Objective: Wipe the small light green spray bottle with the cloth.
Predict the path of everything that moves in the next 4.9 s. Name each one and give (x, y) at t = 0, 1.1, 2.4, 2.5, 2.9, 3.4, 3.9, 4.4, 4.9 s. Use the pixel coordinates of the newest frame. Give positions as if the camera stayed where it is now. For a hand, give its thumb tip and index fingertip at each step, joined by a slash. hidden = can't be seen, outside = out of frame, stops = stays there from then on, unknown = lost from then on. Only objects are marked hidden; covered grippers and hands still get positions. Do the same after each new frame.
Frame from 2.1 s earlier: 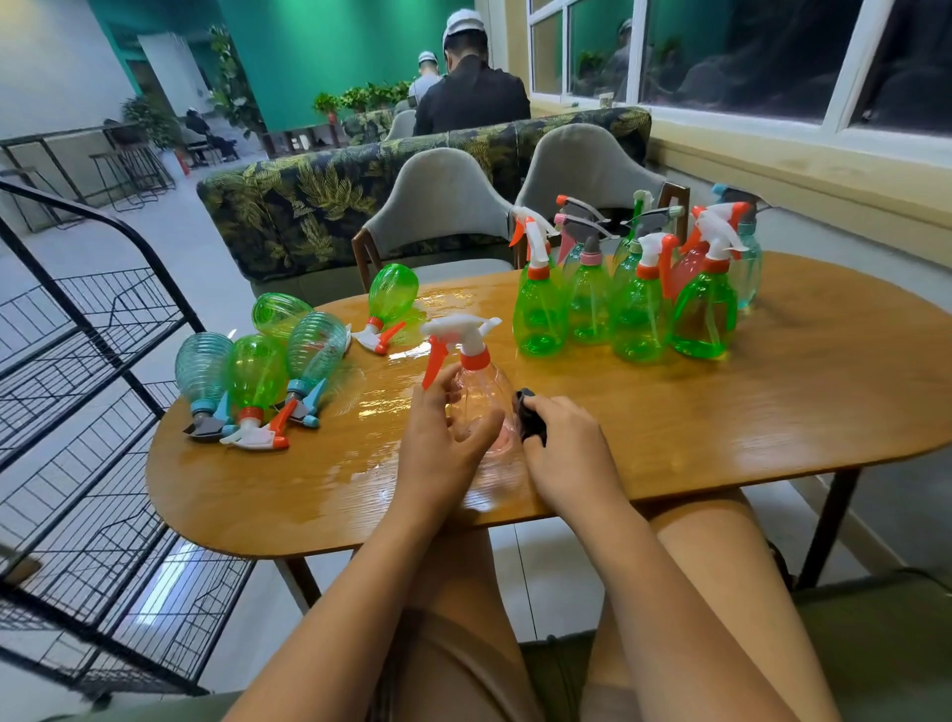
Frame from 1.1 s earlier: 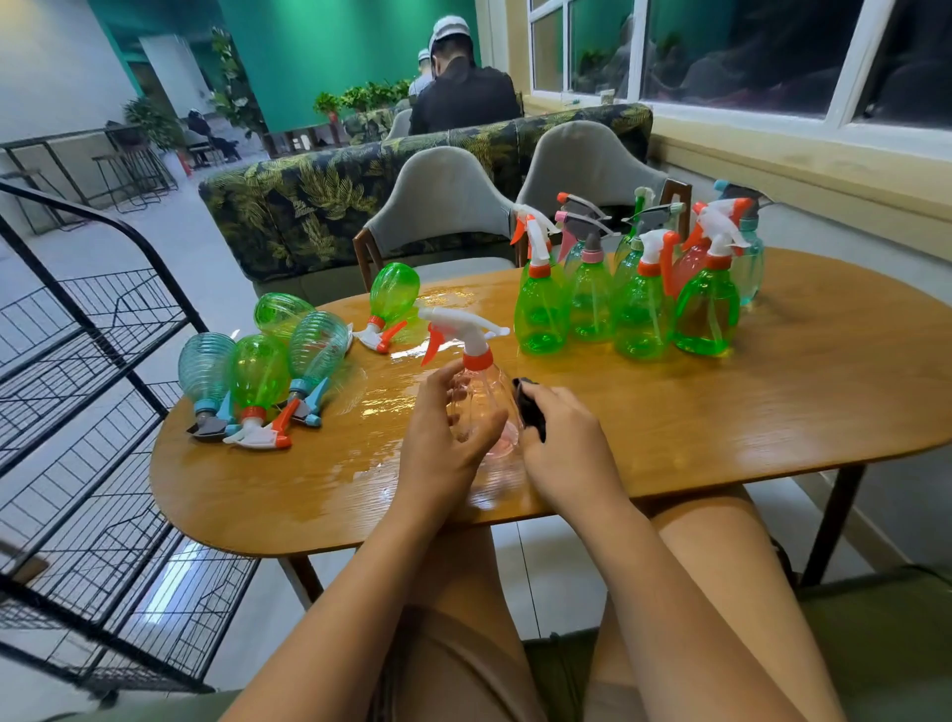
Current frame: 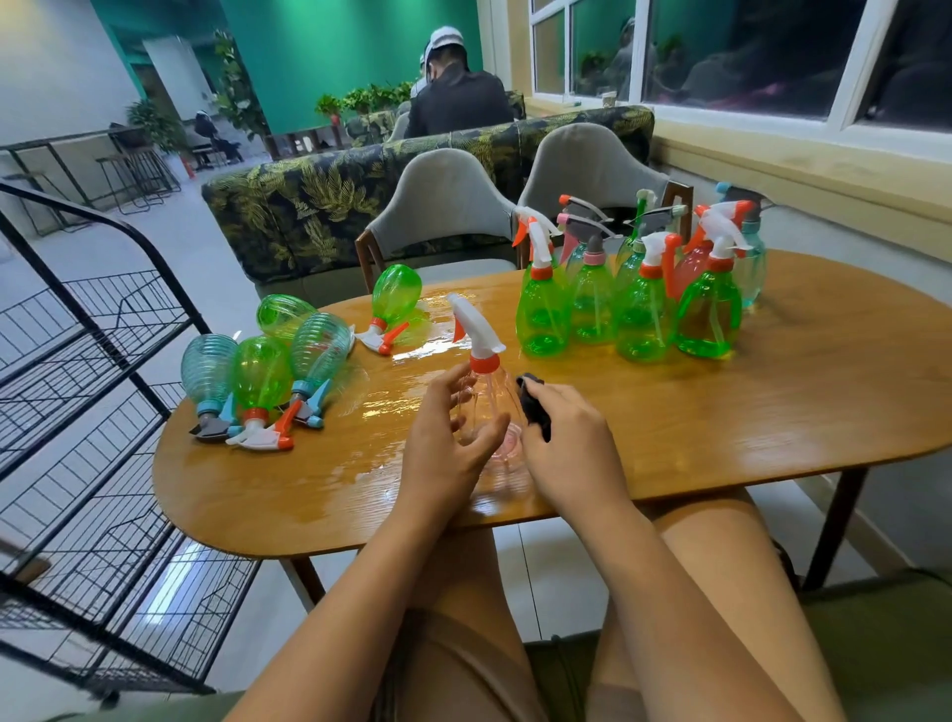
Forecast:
black cloth: (533, 405) (529, 417) (523, 434) (523, 432) (529, 387) (528, 425) (535, 415) (543, 407) (536, 423)
right hand: (534, 421)/(530, 374) (540, 430)/(530, 389) (532, 437)/(519, 394) (535, 434)/(519, 395) (520, 401)/(526, 361) (539, 430)/(528, 413) (528, 410)/(527, 386) (535, 404)/(533, 378) (535, 424)/(532, 401)

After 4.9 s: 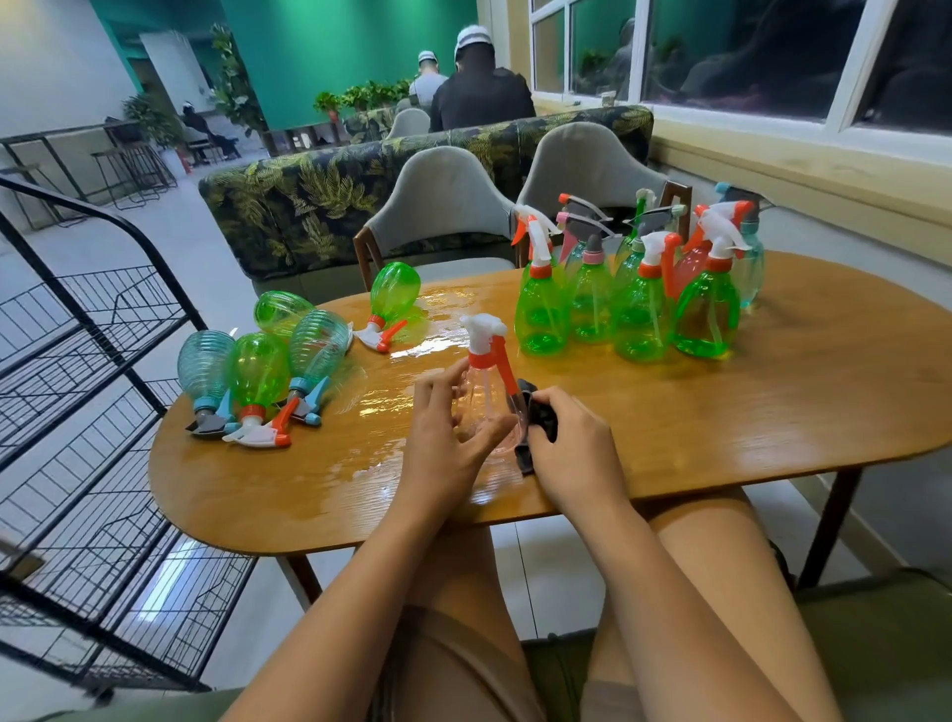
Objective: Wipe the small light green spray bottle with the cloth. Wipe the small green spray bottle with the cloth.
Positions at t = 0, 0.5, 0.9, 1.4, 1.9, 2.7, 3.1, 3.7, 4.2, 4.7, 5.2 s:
clear pink spray bottle: (485, 389) (488, 388) (487, 390) (483, 326) (559, 305) (589, 317) stops
black cloth: (534, 421) (525, 387) (533, 424) (543, 406) (560, 400) (558, 402) (517, 405) stops
green spray bottle with white and orange trigger: (391, 301) (391, 301) (391, 301) (391, 301) (391, 301) (391, 301) (391, 301) (393, 299) (410, 309) (447, 357) (453, 372)
left hand: (515, 417)/(472, 356) (505, 422)/(475, 357) (506, 423)/(476, 364) (511, 356)/(472, 311) (595, 327)/(552, 289) (593, 333)/(549, 300) (443, 345)/(427, 317) (397, 336)/(385, 319) (432, 347)/(408, 341) (480, 417)/(454, 401) (467, 351)/(445, 314)
right hand: (534, 423)/(531, 400) (529, 396)/(527, 356) (544, 422)/(535, 391) (554, 411)/(548, 383) (576, 411)/(569, 379) (569, 415)/(558, 381) (530, 422)/(518, 388) stops

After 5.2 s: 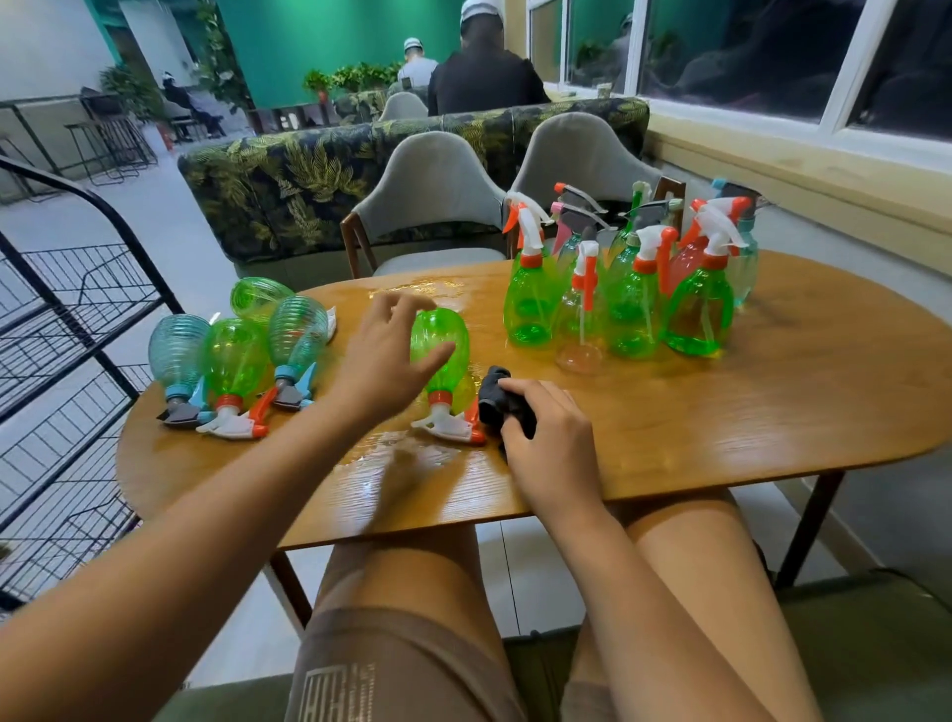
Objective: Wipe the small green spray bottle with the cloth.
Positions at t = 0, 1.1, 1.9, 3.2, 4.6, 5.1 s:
black cloth: (503, 405) (463, 406) (492, 388) (579, 400) (487, 400) (425, 425)
left hand: (455, 343)/(433, 304) (471, 359)/(449, 306) (470, 361)/(446, 308) (438, 340)/(412, 315) (442, 355)/(419, 318) (445, 354)/(417, 319)
right hand: (513, 419)/(504, 381) (456, 442)/(435, 414) (516, 406)/(497, 379) (491, 412)/(483, 397) (519, 397)/(494, 378) (442, 436)/(426, 424)

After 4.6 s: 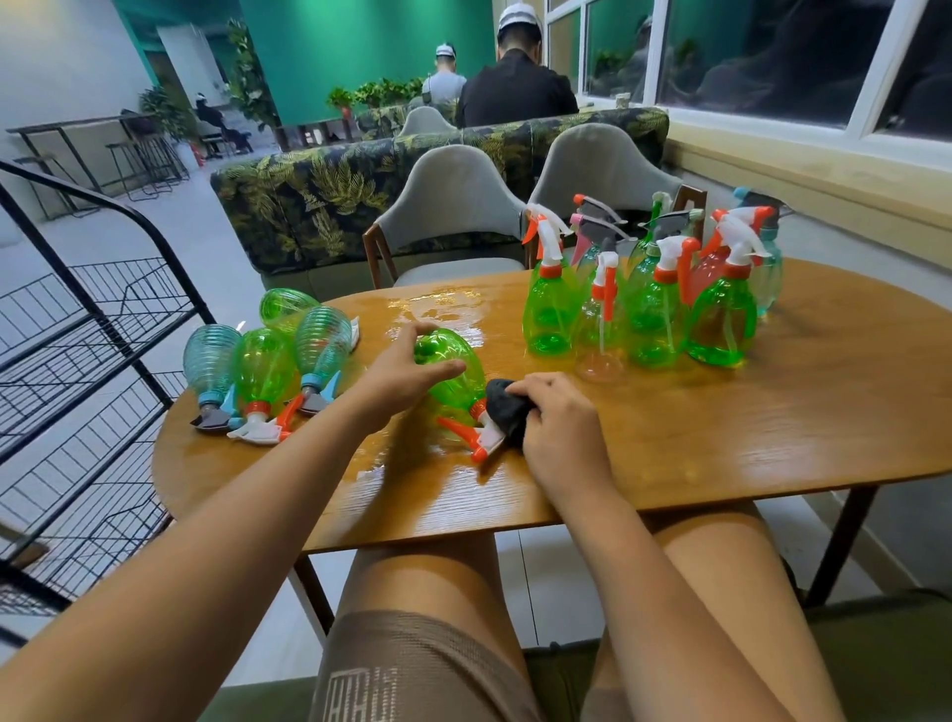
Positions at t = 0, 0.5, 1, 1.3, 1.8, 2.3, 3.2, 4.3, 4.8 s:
black cloth: (507, 409) (447, 433) (467, 442) (497, 428) (477, 443) (510, 429) (529, 437) (546, 410) (536, 373)
green spray bottle with white and orange trigger: (458, 381) (456, 379) (453, 381) (455, 382) (455, 380) (457, 381) (461, 388) (479, 379) (484, 386)
left hand: (463, 364)/(440, 328) (466, 364)/(439, 329) (459, 367)/(437, 328) (460, 368)/(438, 328) (463, 368)/(437, 329) (464, 366)/(436, 326) (433, 391)/(489, 351) (507, 404)/(464, 358) (502, 388)/(466, 347)
right hand: (539, 406)/(514, 388) (463, 444)/(447, 432) (491, 440)/(470, 423) (520, 423)/(502, 407) (465, 453)/(475, 447) (526, 435)/(516, 425) (539, 441)/(524, 411) (551, 417)/(562, 370) (541, 380)/(546, 343)

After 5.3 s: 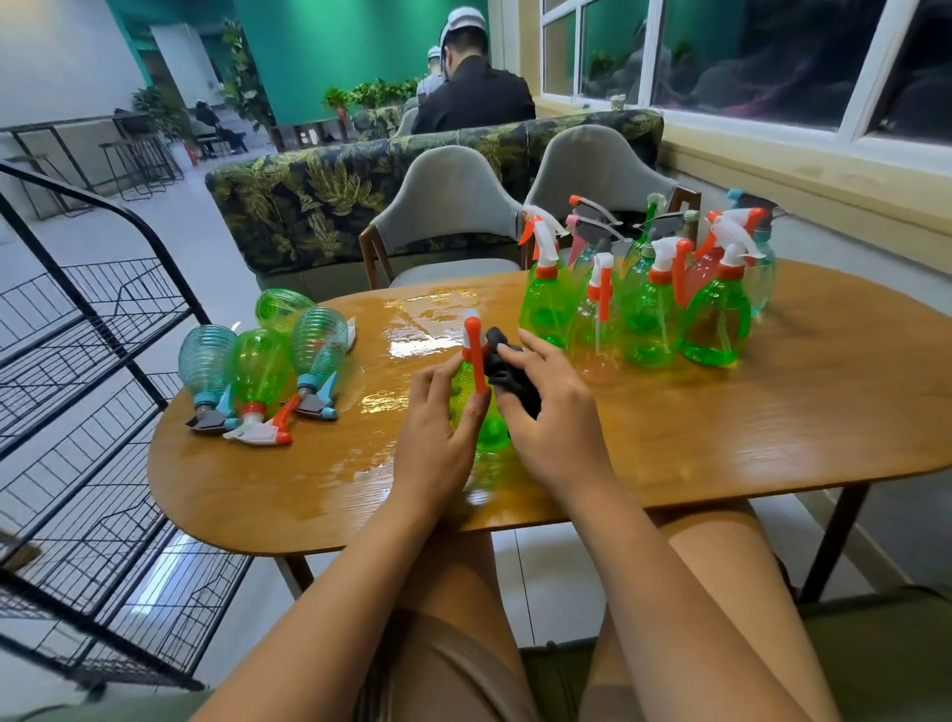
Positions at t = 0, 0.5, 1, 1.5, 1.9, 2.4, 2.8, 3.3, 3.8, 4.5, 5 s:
black cloth: (510, 375) (528, 417) (532, 426) (519, 382) (534, 402) (532, 417) (511, 381) (520, 394) (528, 419) (524, 379) (530, 397)
left hand: (481, 389)/(465, 354) (482, 389)/(459, 349) (499, 396)/(469, 365) (504, 405)/(477, 358) (501, 402)/(473, 364) (506, 404)/(471, 356) (493, 397)/(481, 371) (493, 398)/(476, 372) (491, 395)/(460, 366) (490, 398)/(479, 356) (489, 398)/(475, 359)
right hand: (504, 388)/(503, 346) (527, 409)/(518, 395) (535, 420)/(524, 397) (512, 380)/(513, 354) (534, 396)/(526, 386) (535, 417)/(526, 408) (510, 386)/(507, 351) (523, 404)/(517, 385) (530, 425)/(526, 412) (526, 390)/(525, 350) (540, 411)/(529, 389)

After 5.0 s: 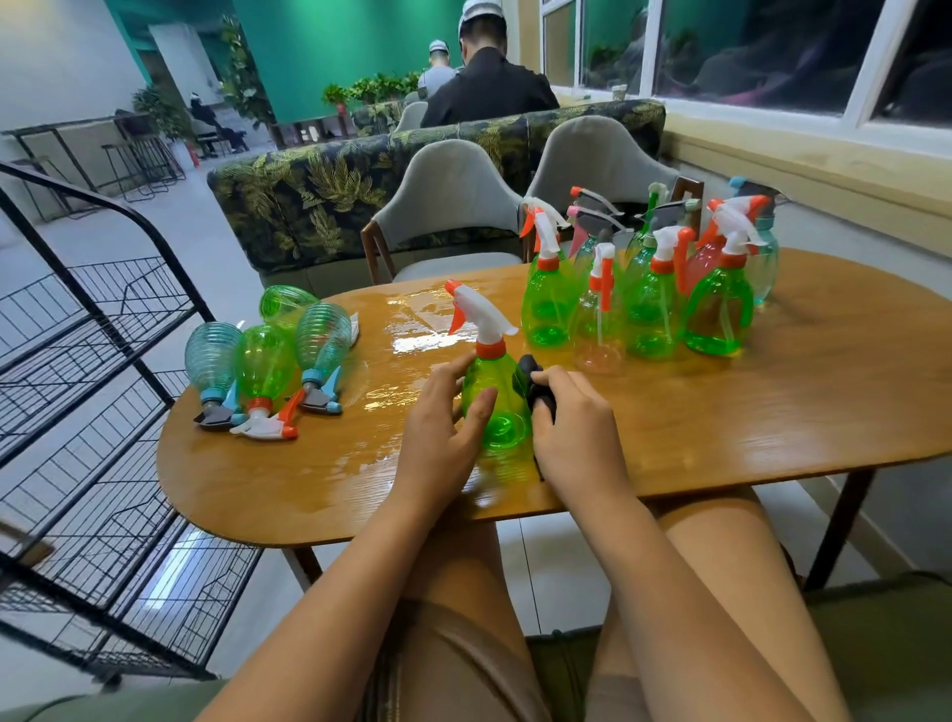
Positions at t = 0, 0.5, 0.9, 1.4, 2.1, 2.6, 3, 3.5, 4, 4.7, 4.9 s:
black cloth: (533, 389) (533, 404) (517, 370) (528, 379) (533, 402) (526, 373) (544, 411) (533, 394) (523, 377) (538, 413) (542, 401)
left hand: (492, 389)/(477, 351) (503, 397)/(472, 356) (500, 400)/(482, 355) (508, 400)/(483, 357) (507, 395)/(480, 354) (504, 398)/(485, 353) (496, 397)/(480, 353) (509, 400)/(481, 359) (501, 408)/(481, 357) (510, 398)/(477, 358) (506, 399)/(476, 353)
right hand: (543, 402)/(532, 380) (540, 416)/(529, 397) (523, 385)/(518, 346) (535, 391)/(528, 360) (541, 406)/(530, 380) (532, 380)/(525, 344) (546, 415)/(531, 400) (540, 406)/(531, 378) (527, 389)/(523, 354) (539, 415)/(528, 393) (538, 404)/(533, 373)

